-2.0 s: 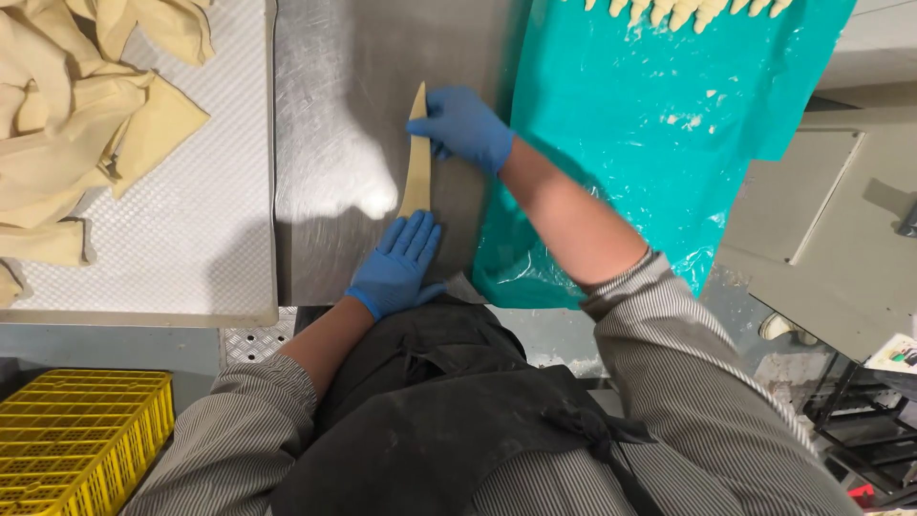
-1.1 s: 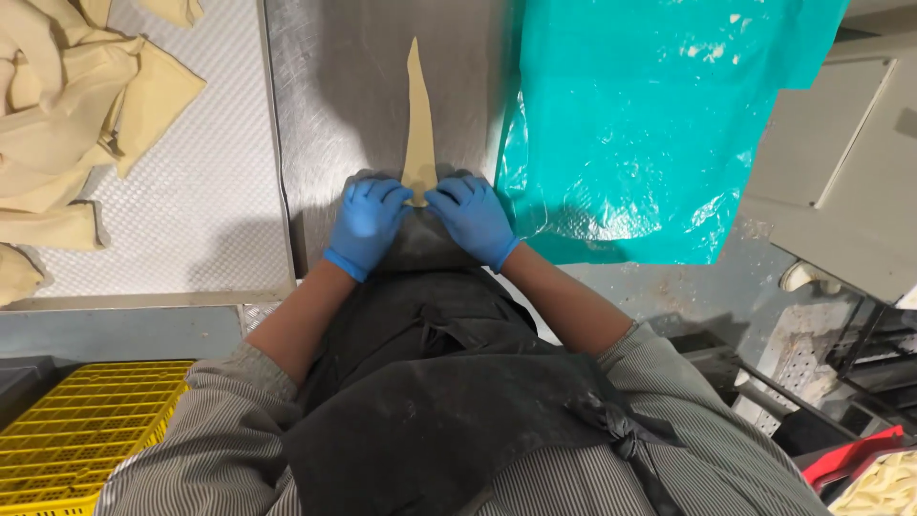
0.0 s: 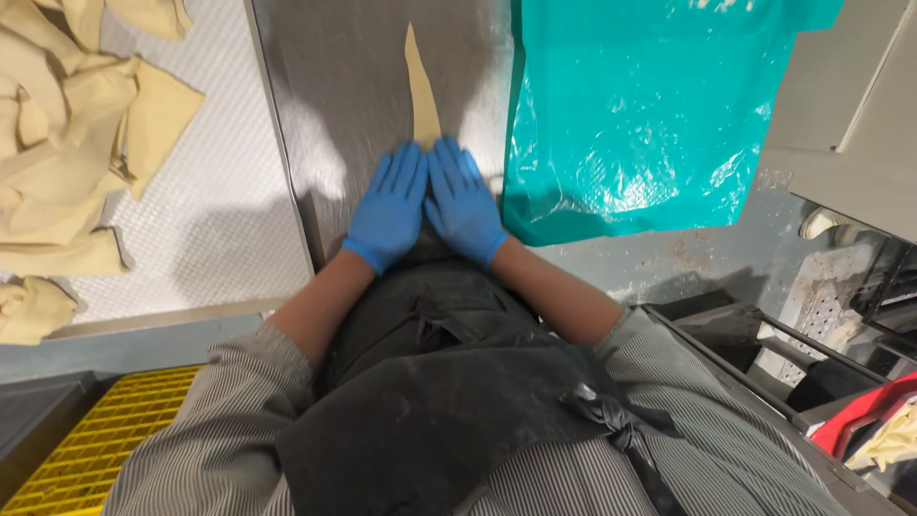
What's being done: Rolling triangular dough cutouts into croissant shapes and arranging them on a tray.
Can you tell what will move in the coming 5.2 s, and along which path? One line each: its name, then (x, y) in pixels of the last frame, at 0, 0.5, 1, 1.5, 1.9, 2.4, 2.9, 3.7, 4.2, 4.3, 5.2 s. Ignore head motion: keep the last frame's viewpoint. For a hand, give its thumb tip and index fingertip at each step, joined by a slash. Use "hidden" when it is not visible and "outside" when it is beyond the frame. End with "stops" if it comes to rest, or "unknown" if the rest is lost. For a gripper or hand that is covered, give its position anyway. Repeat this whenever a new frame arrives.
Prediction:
dough triangle rolled into a croissant: (424, 115) (422, 108) (407, 108) (383, 164) (494, 217) (554, 230) (561, 226) (678, 73) outside outside outside
pale dough triangle: (158, 118) (158, 118) (158, 118) (158, 118) (158, 118) (158, 118) (158, 118) (158, 118) (158, 118) (158, 118) (99, 60)
left hand: (415, 202)/(422, 159) (411, 180)/(417, 130) (356, 215)/(332, 169) (371, 205)/(344, 167) (398, 218)/(409, 199) (449, 227)/(457, 205) (449, 221)/(458, 199) (424, 199)/(423, 165) (347, 212)/(349, 195) (327, 213)/(329, 195) (99, 61)/(109, 49)
right hand: (427, 204)/(433, 159) (428, 180)/(434, 132) (405, 188)/(405, 134) (395, 159)/(383, 137) (489, 207)/(461, 174) (527, 221)/(499, 184) (535, 220)/(504, 173) (626, 92)/(598, 63) outside outside (573, 94)/(586, 55)

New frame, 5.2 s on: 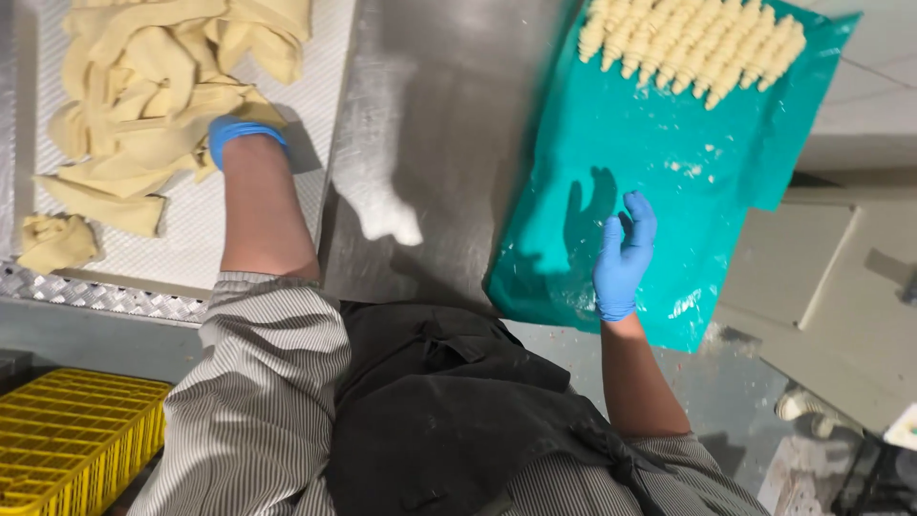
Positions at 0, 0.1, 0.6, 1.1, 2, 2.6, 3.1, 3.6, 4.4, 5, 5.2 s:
pale dough triangle: (258, 112) (261, 109) (256, 99) (340, 170) (461, 257) (456, 226) (462, 203) (458, 202) (465, 199) (466, 195) (471, 191)
left hand: (261, 113)/(271, 107) (263, 107)/(272, 101) (249, 104)/(253, 92) (353, 196)/(348, 183) (437, 286)/(438, 257) (458, 312)/(468, 266) (460, 316)/(472, 266) (458, 311)/(470, 269) (443, 292)/(452, 260) (447, 254)/(446, 213) (422, 259)/(415, 216)
right hand: (613, 221)/(627, 197) (610, 226)/(624, 202) (598, 239)/(612, 216) (516, 241)/(511, 223) (481, 238)/(464, 232) (456, 229)/(455, 214) (472, 135)/(472, 132) (500, 136)/(495, 129) (451, 300)/(460, 261) (456, 265)/(469, 228) (444, 272)/(453, 231)

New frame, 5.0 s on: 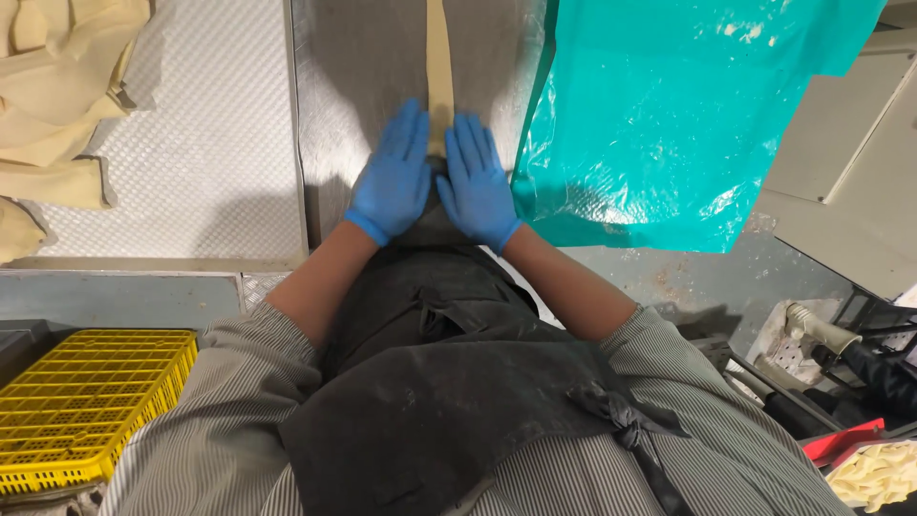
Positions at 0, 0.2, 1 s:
pale dough triangle: (440, 89) (446, 83) (430, 160)
left hand: (427, 169)/(419, 116) (396, 179)/(377, 125) (397, 186)/(378, 145)
right hand: (439, 180)/(449, 133) (427, 190)/(430, 139) (449, 148)/(423, 127)

